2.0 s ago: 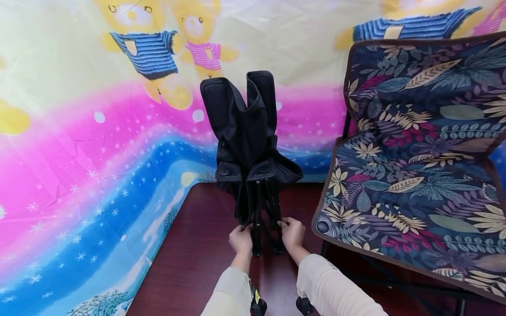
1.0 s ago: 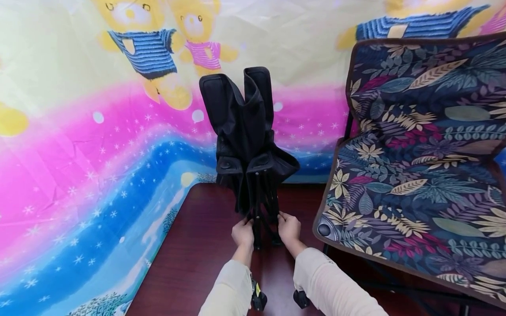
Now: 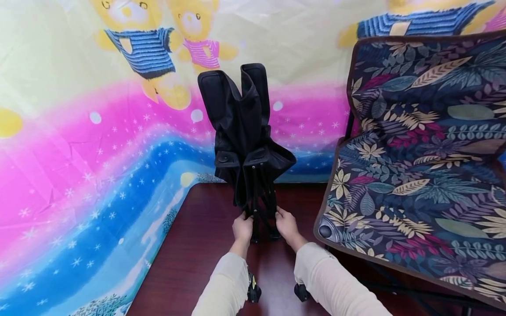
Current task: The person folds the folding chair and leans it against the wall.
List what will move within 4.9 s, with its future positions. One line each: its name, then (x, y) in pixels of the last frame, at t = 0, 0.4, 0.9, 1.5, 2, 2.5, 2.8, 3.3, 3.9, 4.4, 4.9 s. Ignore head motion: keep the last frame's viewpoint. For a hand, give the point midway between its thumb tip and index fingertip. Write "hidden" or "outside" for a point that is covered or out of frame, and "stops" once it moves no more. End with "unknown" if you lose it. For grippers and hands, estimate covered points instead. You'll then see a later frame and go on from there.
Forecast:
left hand: (253, 213) (252, 209) (249, 207) (249, 204) (249, 203) (249, 203) (251, 203) (249, 205) (247, 213) (245, 214) (248, 210)
right hand: (279, 209) (278, 206) (276, 204) (275, 201) (274, 200) (275, 197) (276, 199) (272, 205) (270, 206) (272, 206) (274, 203)

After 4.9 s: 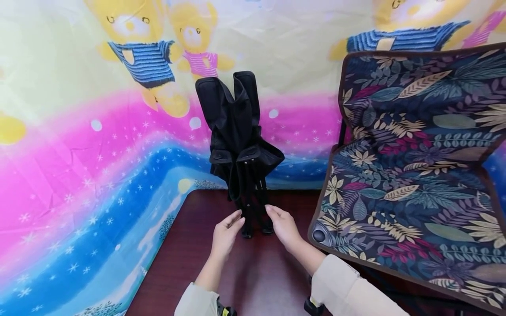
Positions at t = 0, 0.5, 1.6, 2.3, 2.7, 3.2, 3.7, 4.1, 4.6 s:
left hand: (244, 215) (251, 211) (281, 212) (302, 216) (315, 219) (327, 224) (332, 229) (338, 232) (339, 232)
right hand: (269, 207) (275, 204) (311, 205) (340, 209) (360, 215) (388, 223) (420, 232) (446, 242) (471, 251)

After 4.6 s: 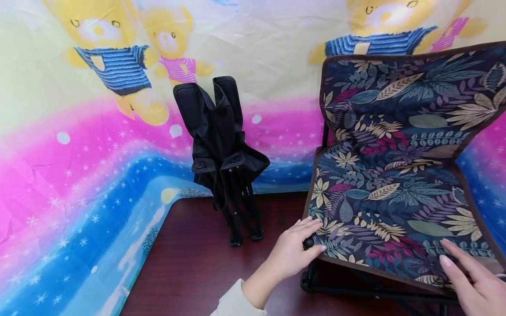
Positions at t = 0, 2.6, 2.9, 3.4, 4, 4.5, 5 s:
left hand: (328, 235) (310, 244) (311, 244) (314, 242) (319, 239) (321, 236) (324, 233)

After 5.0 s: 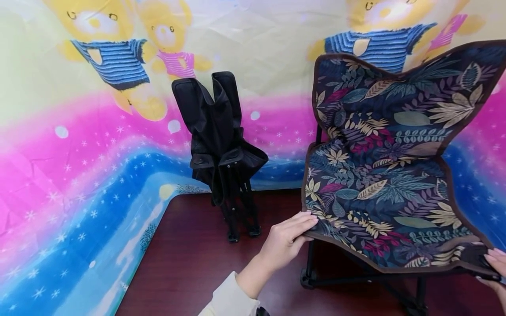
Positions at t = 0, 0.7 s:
right hand: (489, 268) (487, 256)

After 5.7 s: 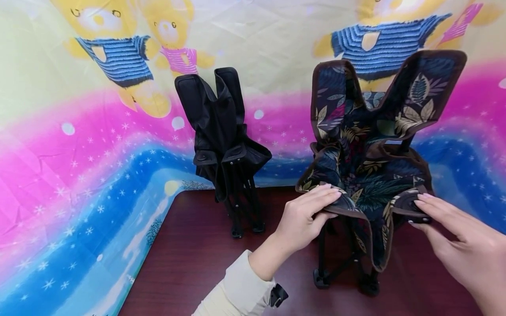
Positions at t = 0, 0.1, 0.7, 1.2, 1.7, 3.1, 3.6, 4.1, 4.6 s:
right hand: (422, 210) (420, 210) (409, 206) (404, 205) (403, 204) (392, 198) (393, 199) (397, 203) (407, 206)

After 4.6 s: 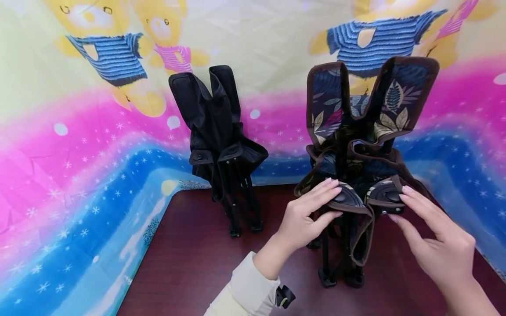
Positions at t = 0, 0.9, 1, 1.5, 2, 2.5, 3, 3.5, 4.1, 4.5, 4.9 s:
left hand: (343, 202) (324, 220) (324, 223) (322, 235) (325, 244) (323, 246) (327, 247) (328, 246) (329, 242) stops
right hand: (402, 206) (399, 223) (395, 225) (384, 235) (380, 243) (377, 247) (375, 252) (372, 252) (370, 244) stops

